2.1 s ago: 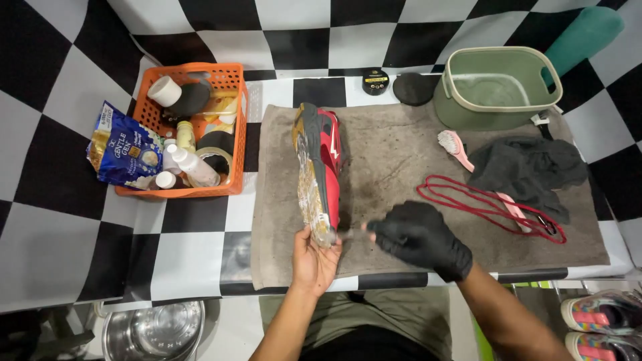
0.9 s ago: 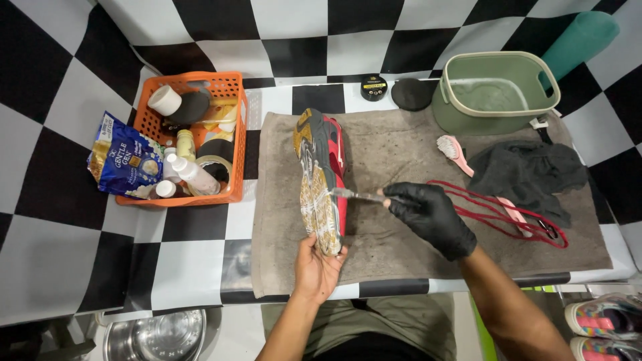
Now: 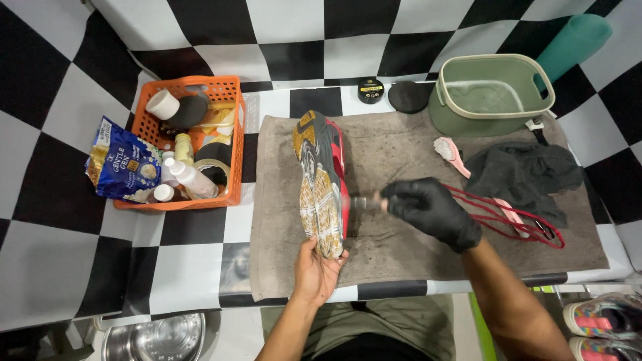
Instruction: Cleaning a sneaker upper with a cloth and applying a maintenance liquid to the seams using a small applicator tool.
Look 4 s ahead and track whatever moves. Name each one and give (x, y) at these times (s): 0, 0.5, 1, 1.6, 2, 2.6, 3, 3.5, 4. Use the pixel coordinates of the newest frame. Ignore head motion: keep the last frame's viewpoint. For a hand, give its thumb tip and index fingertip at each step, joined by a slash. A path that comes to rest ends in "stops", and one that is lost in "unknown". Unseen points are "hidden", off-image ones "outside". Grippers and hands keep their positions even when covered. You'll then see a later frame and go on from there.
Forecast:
red and gray sneaker: (321, 183) (326, 182) (333, 182) (355, 185) (358, 185) (363, 198) (364, 185) (362, 165) (359, 176)
small clear toothbrush: (371, 203) (373, 228) (416, 190) (422, 196) stops
dark gray cloth: (522, 175) (522, 175) (522, 175) (566, 152) (598, 175) (339, 139) (341, 170) (358, 219) (345, 231)
left hand: (314, 236)/(328, 221) (322, 237)/(330, 223) (328, 238)/(332, 220) (342, 239)/(334, 217) (345, 241)/(333, 217) (355, 245)/(338, 215) (356, 244)/(346, 221) (358, 258)/(338, 254) (336, 269)/(343, 259)
right hand: (384, 215)/(378, 205) (385, 227)/(384, 218) (426, 204)/(428, 188) (596, 145)/(595, 150) (625, 219)/(638, 188) (343, 159)/(338, 133) (346, 196)/(348, 186) (394, 216)/(382, 176) (347, 251)/(345, 228)

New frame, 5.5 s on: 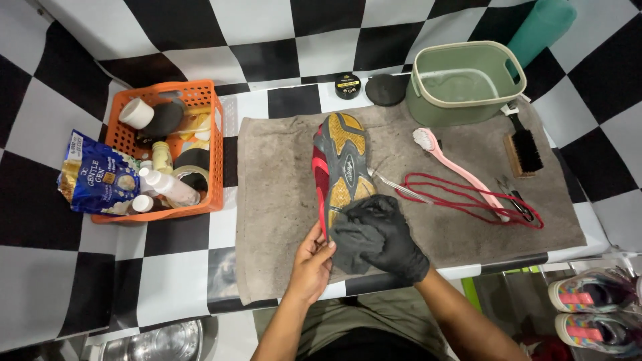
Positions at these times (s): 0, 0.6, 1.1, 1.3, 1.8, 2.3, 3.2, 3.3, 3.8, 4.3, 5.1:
dark gray cloth: (356, 241) (390, 250) (384, 268) (395, 263) (423, 273) (400, 259) (392, 256) (394, 257) (397, 260) (399, 268) (393, 234)
left hand: (335, 244)/(329, 215) (369, 293)/(328, 227) (344, 278)/(350, 280) (385, 276)/(382, 287) (402, 250)/(399, 257) (351, 239)/(321, 179) (352, 239)/(324, 179) (351, 240)/(323, 179) (352, 240)/(323, 180) (360, 256)/(324, 179) (361, 261)/(326, 180)
right hand: (349, 243)/(345, 217) (395, 300)/(390, 249) (413, 281)/(427, 220) (384, 323)/(380, 255) (415, 248)/(418, 242) (370, 231)/(371, 208) (344, 220)/(341, 202) (342, 220)/(339, 204) (359, 220)/(356, 202) (365, 239)/(364, 229) (350, 259)/(352, 245)

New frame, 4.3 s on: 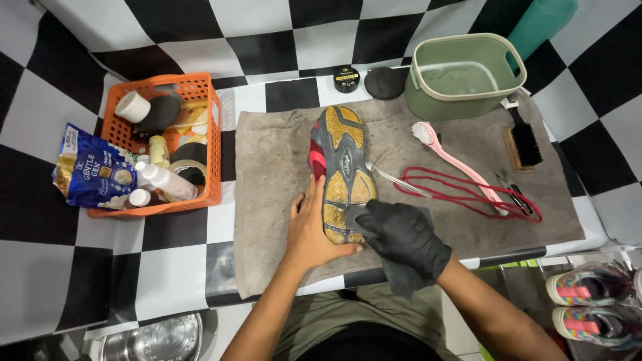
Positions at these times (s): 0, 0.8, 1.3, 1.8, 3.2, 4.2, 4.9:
dark gray cloth: (399, 263) (393, 229) (406, 257) (401, 260) (384, 223) (383, 222) (389, 223)
right hand: (364, 234)/(364, 224) (350, 254)/(352, 240) (387, 246)/(388, 225) (378, 228)/(376, 209) (353, 164)/(355, 171) (344, 174)/(346, 172) (365, 163)/(371, 157)

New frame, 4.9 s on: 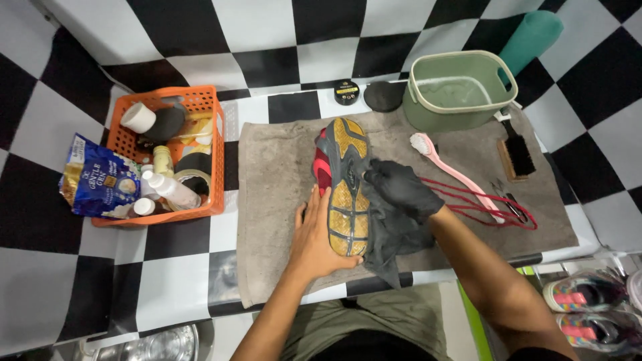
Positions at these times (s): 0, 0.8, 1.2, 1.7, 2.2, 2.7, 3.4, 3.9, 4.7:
dark gray cloth: (389, 231) (379, 243) (389, 232) (393, 233) (392, 230) (394, 226) (391, 226) (387, 228) (378, 207)
right hand: (365, 172)/(370, 166) (366, 232)/(371, 226) (366, 255)/(371, 247) (366, 248)/(373, 237) (369, 254)/(374, 243) (363, 259)/(369, 247) (369, 253)/(380, 248) (394, 200)/(387, 194) (339, 196)/(334, 187)

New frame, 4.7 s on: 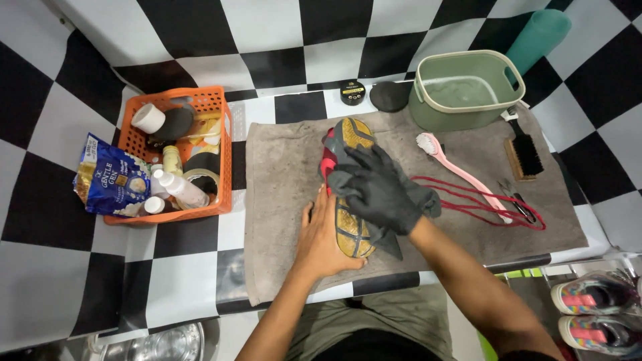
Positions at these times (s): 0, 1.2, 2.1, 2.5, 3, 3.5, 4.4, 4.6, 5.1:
red and gray sneaker: (350, 188) (328, 175) (361, 182) (338, 193) (344, 196) (343, 210) (353, 219) stops
dark gray cloth: (386, 206) (485, 232) (391, 257) (396, 256) (386, 252) (569, 213) (550, 214) (584, 213) (508, 184)
left hand: (365, 266)/(336, 189) (337, 219)/(298, 173) (367, 270)/(335, 204) (327, 256)/(328, 213) (344, 272)/(329, 207) (350, 286)/(328, 218) (380, 305)/(351, 229) (394, 302)/(340, 214) (398, 311)/(342, 221)
right hand: (348, 194)/(343, 185) (392, 257)/(393, 227) (369, 278)/(355, 245) (394, 278)/(388, 257) (383, 272)/(383, 261) outside (586, 219)/(587, 206) (635, 224)/(636, 201) (498, 215)/(502, 195)

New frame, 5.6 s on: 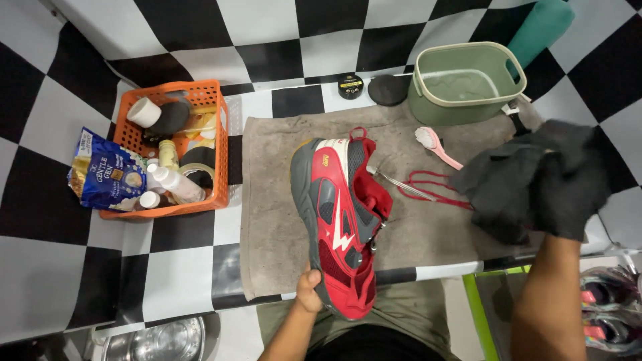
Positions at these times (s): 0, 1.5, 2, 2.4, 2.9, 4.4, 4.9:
red and gray sneaker: (338, 224) (318, 194) (334, 122) (340, 86) (335, 80) (316, 92) (316, 96)
small clear toothbrush: (403, 186) (403, 186) (399, 167) (464, 65) (453, 65) (341, 10) (335, 27)
dark gray cloth: (514, 183) (567, 199) stops
left hand: (325, 274)/(332, 239) (327, 220)/(306, 178) (342, 165)/(309, 89) (351, 111)/(321, 37) (336, 88)/(316, 33) (293, 51)/(296, 39) (306, 50)/(299, 43)
right hand: (553, 151)/(561, 152) (467, 204)/(473, 178) (410, 179)/(415, 168) (473, 87)/(470, 82) (476, 88)/(474, 89) (370, 75)/(380, 64) (363, 71)/(372, 69)

